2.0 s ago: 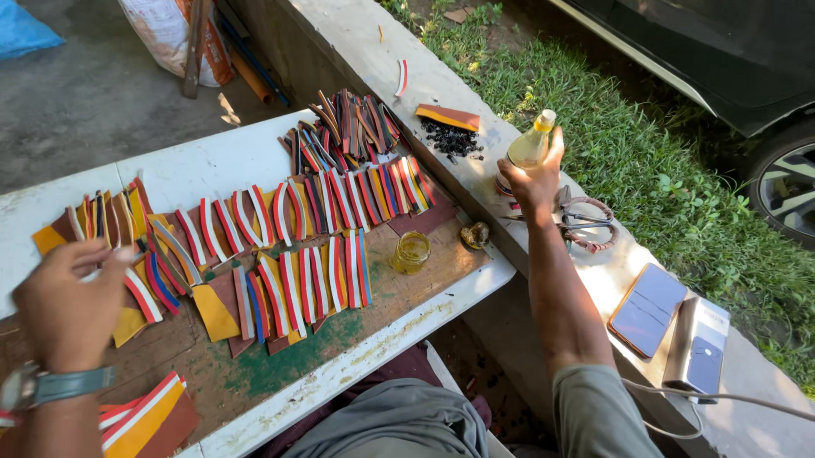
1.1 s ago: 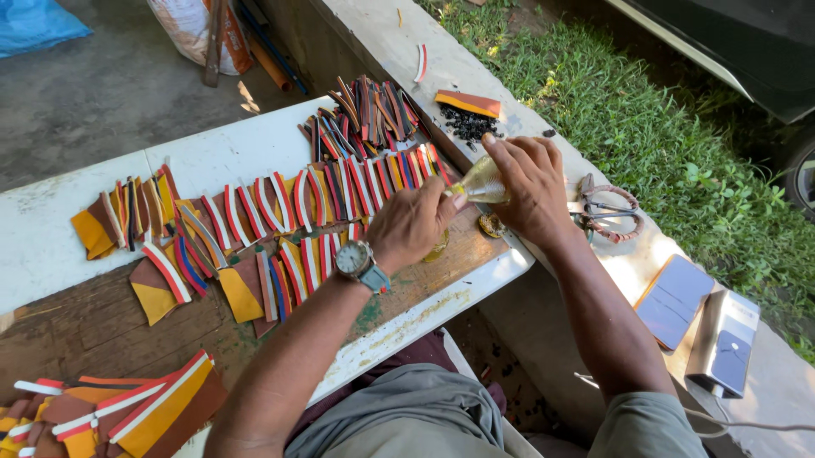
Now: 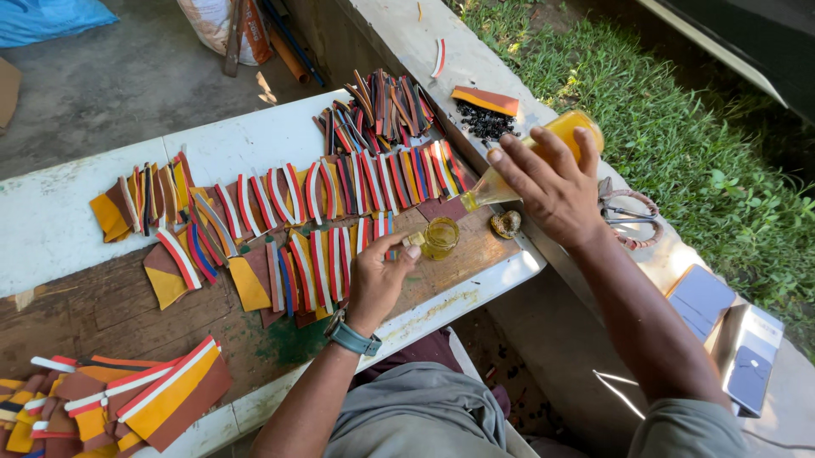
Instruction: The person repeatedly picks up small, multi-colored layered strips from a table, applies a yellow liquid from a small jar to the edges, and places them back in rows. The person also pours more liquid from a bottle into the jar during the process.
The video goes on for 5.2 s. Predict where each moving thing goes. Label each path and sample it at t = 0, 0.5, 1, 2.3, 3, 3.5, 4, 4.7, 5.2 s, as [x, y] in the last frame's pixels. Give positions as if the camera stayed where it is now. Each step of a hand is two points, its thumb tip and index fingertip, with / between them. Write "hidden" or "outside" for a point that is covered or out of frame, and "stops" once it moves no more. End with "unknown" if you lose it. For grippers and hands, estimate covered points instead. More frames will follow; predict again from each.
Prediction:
glass bottle of yellow liquid: [535, 159] [527, 161] [523, 160] stops
small cream bottle stopper: [415, 239] [421, 244] [422, 235] [428, 222] [430, 218] [432, 217] [434, 213] stops
left hand: [416, 251]/[413, 236] [421, 253]/[411, 237] [417, 246]/[412, 233] [423, 236]/[415, 223] [424, 230]/[415, 219] [426, 230]/[418, 217] [428, 226]/[421, 213] [432, 224]/[424, 213] [434, 223]/[427, 211]
right hand: [522, 176]/[493, 153] [510, 188]/[470, 169] [508, 184]/[466, 164] [507, 187]/[465, 162] [502, 184]/[462, 160] [500, 183]/[462, 159] [501, 183]/[463, 158] [501, 182]/[463, 158] [496, 187]/[465, 153]

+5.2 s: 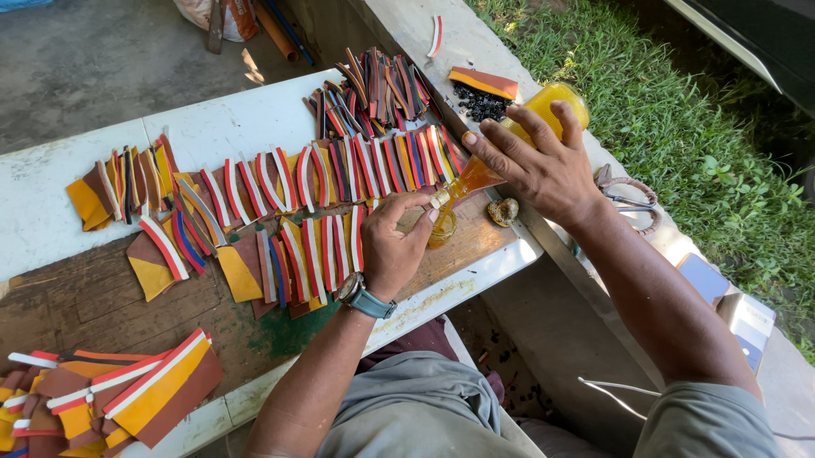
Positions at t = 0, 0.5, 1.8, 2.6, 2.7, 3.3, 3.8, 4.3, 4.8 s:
glass bottle of yellow liquid: [522, 140] [519, 144] [535, 126] [543, 134] stops
small cream bottle stopper: [439, 200] [442, 197] [496, 139] [574, 91] stops
yellow-brown layered piece with tan edge: [92, 198] [92, 198] [92, 198] [92, 198] [92, 198] [92, 187] [239, 234] [338, 274] [347, 267]
left hand: [433, 210]/[426, 197] [436, 208]/[430, 196] [432, 199]/[429, 187] [103, 179]/[102, 179] [88, 181]/[72, 180] [110, 206]/[109, 208] [189, 215]/[194, 207] [329, 259]/[330, 248] [334, 248]/[334, 236]
right hand: [497, 172]/[466, 137] [511, 155]/[478, 126] [524, 144]/[538, 75] [545, 152]/[588, 135] [576, 153]/[568, 155] [502, 202]/[544, 169] [380, 249]/[422, 171] [364, 277]/[384, 218] [373, 280]/[403, 232]

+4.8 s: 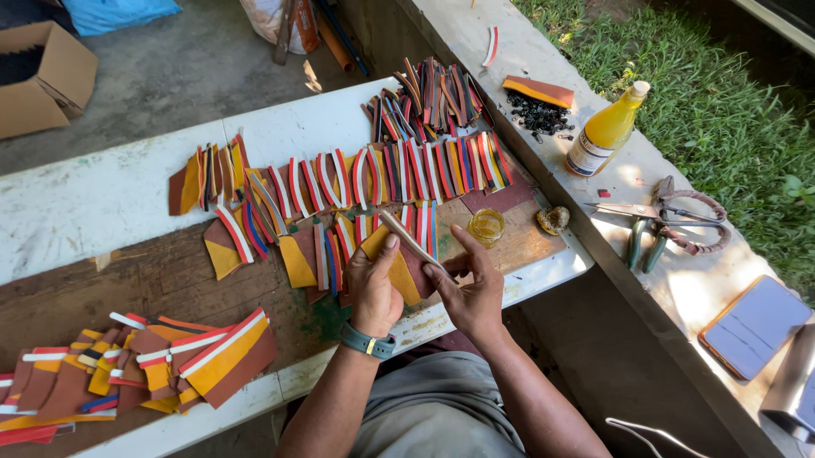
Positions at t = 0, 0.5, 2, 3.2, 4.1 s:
yellow-brown layered piece with tan edge: [402, 258] [400, 257] [411, 297] [409, 318] [410, 270]
left hand: [392, 239]/[391, 229] [396, 243]/[391, 235] [402, 264]/[406, 252] [408, 283]/[416, 268] [395, 254]/[392, 244]
right hand: [427, 271]/[457, 226] [424, 280]/[455, 227] [521, 258]/[498, 239] [454, 311]/[440, 260] [425, 297]/[449, 247]

